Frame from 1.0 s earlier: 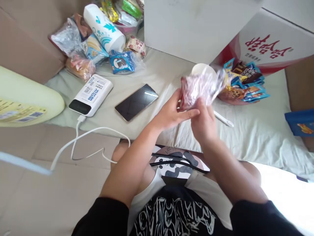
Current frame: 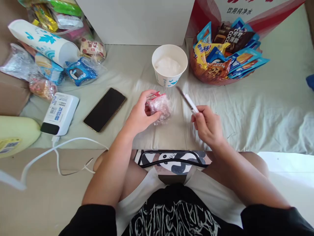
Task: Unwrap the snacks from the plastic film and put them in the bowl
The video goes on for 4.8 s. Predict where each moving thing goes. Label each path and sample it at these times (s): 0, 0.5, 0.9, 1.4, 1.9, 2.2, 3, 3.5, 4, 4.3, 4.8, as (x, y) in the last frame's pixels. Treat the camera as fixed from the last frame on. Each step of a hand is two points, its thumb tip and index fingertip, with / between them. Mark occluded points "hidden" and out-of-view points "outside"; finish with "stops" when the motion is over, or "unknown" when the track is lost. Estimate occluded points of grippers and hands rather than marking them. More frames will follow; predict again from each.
red snack packets: (156, 106) (161, 102) (161, 102) (170, 111) (180, 118) (178, 115) (181, 117) (178, 120) (177, 122) (189, 125) (297, 66)
clear plastic film sheet: (160, 109) (167, 105) (166, 105) (172, 113) (173, 114) (169, 112) (176, 121) (176, 133) (169, 133) (169, 131) (171, 129)
white utility knife: (189, 102) (177, 110) (202, 103) (206, 101) stops
left hand: (159, 114)/(157, 93) (166, 108)/(157, 95) (163, 107)/(152, 95) (166, 122)/(167, 112) (160, 114)/(161, 109) (144, 109)/(144, 108) (155, 116)/(158, 118) (164, 126)/(164, 116) (166, 112)/(163, 120) (156, 104)/(156, 110) (154, 104)/(154, 110)
right hand: (196, 113)/(193, 115) (184, 120)/(176, 115) (206, 113)/(199, 110) (208, 107)/(207, 100) (189, 123)/(180, 116) (206, 117)/(204, 115) (206, 127)/(204, 129) (198, 124)/(195, 113) (179, 130)/(173, 118) (186, 127)/(180, 117) (291, 69)/(297, 52)

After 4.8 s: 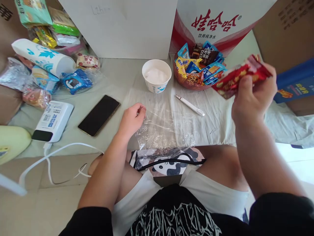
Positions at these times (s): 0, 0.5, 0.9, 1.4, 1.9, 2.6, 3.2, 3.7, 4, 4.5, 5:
red snack packets: (240, 77) (212, 75) (207, 74) (205, 75) stops
clear plastic film sheet: (159, 128) (157, 92) (136, 89) (133, 92) (154, 106) (173, 99) (167, 122) (159, 117) (156, 114) (155, 119) (162, 115)
left hand: (145, 109)/(145, 114) (145, 109)/(144, 116) (145, 110)/(145, 117) (145, 111)/(144, 118) (161, 126)/(160, 131) (151, 113)/(150, 122) (165, 121)/(160, 115) (152, 111)/(138, 115) (143, 104)/(128, 108) (128, 99)/(121, 101) (131, 101)/(123, 95)
right hand: (239, 78)/(242, 67) (204, 76)/(208, 68) (202, 82)/(205, 70) (207, 81)/(211, 73) (163, 122)/(166, 110) (191, 107)/(193, 112) (184, 134)/(191, 141) (190, 110)/(193, 99) (193, 104)/(190, 106) (190, 107)/(189, 106) unknown

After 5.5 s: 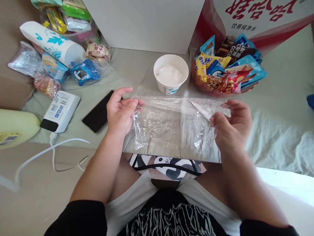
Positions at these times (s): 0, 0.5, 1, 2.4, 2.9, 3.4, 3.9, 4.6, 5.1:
clear plastic film sheet: (174, 121) (170, 123) (165, 129) (171, 115) (173, 119) (173, 120) (170, 130) (177, 126) (175, 122)
left hand: (138, 99)/(131, 91) (142, 102)/(133, 96) (146, 109)/(142, 100) (159, 117)/(149, 102) (165, 134)/(166, 120) (162, 127)/(165, 123) (164, 136)/(159, 138) (166, 127)/(163, 119) (164, 126)/(160, 119)
right hand: (214, 112)/(227, 105) (205, 121)/(225, 103) (227, 115)/(222, 115) (197, 123)/(195, 120) (185, 131)/(186, 119) (186, 130)/(184, 129) (190, 137)/(189, 140) (186, 125)/(189, 126) (188, 127)/(182, 120)

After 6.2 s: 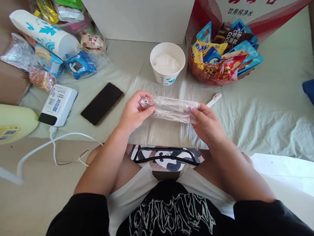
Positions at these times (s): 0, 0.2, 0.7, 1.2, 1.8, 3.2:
clear plastic film sheet: (173, 109) (175, 109) (177, 112) (173, 113) (176, 113) (184, 115)
left hand: (157, 111)/(151, 100) (157, 109)/(149, 97) (176, 131)/(176, 111) (170, 117)/(164, 117) (175, 123)/(169, 124) (163, 114)/(157, 105)
right hand: (188, 110)/(187, 109) (184, 113)/(186, 114) (174, 129)/(176, 131) (175, 132)/(178, 115) (176, 120)/(176, 122) (181, 117)/(188, 118)

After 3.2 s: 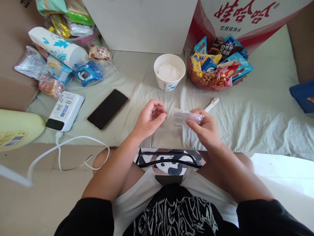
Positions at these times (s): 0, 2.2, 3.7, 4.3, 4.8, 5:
white utility knife: (210, 107) (210, 107) (210, 107) (210, 107) (205, 113) (205, 109)
film-wrapped blue snack packets: (88, 73) (89, 85) (174, 114) (175, 118) (167, 113) (166, 111)
right hand: (184, 120)/(190, 121) (103, 89)/(98, 80) (175, 129)/(173, 128) (173, 122)/(184, 113) (203, 108)/(206, 103) (202, 113)/(208, 100)

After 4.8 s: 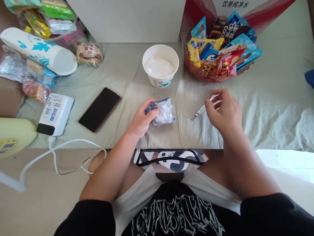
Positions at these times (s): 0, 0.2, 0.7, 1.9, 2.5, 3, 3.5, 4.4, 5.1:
white utility knife: (204, 108) (205, 104) (184, 117) (197, 109) (190, 114) (197, 106) (199, 99) stops
film-wrapped blue snack packets: (161, 111) (159, 110) (166, 115) (165, 116) (166, 120) (166, 127) (164, 114) (163, 113) (165, 117)
left hand: (161, 111)/(160, 105) (158, 108)/(155, 101) (165, 110)/(166, 109) (170, 113)/(165, 107) (173, 118)/(170, 113) (174, 128)/(174, 120) (165, 113)/(162, 104) (162, 116)/(157, 107) (159, 111)/(157, 110)
right hand: (202, 102)/(206, 97) (202, 108)/(209, 93) (179, 126)/(176, 122) (199, 109)/(190, 109) (180, 122)/(179, 118) (190, 108)/(188, 105) (198, 104)/(201, 95) (196, 114)/(189, 121) (192, 118)/(180, 120)

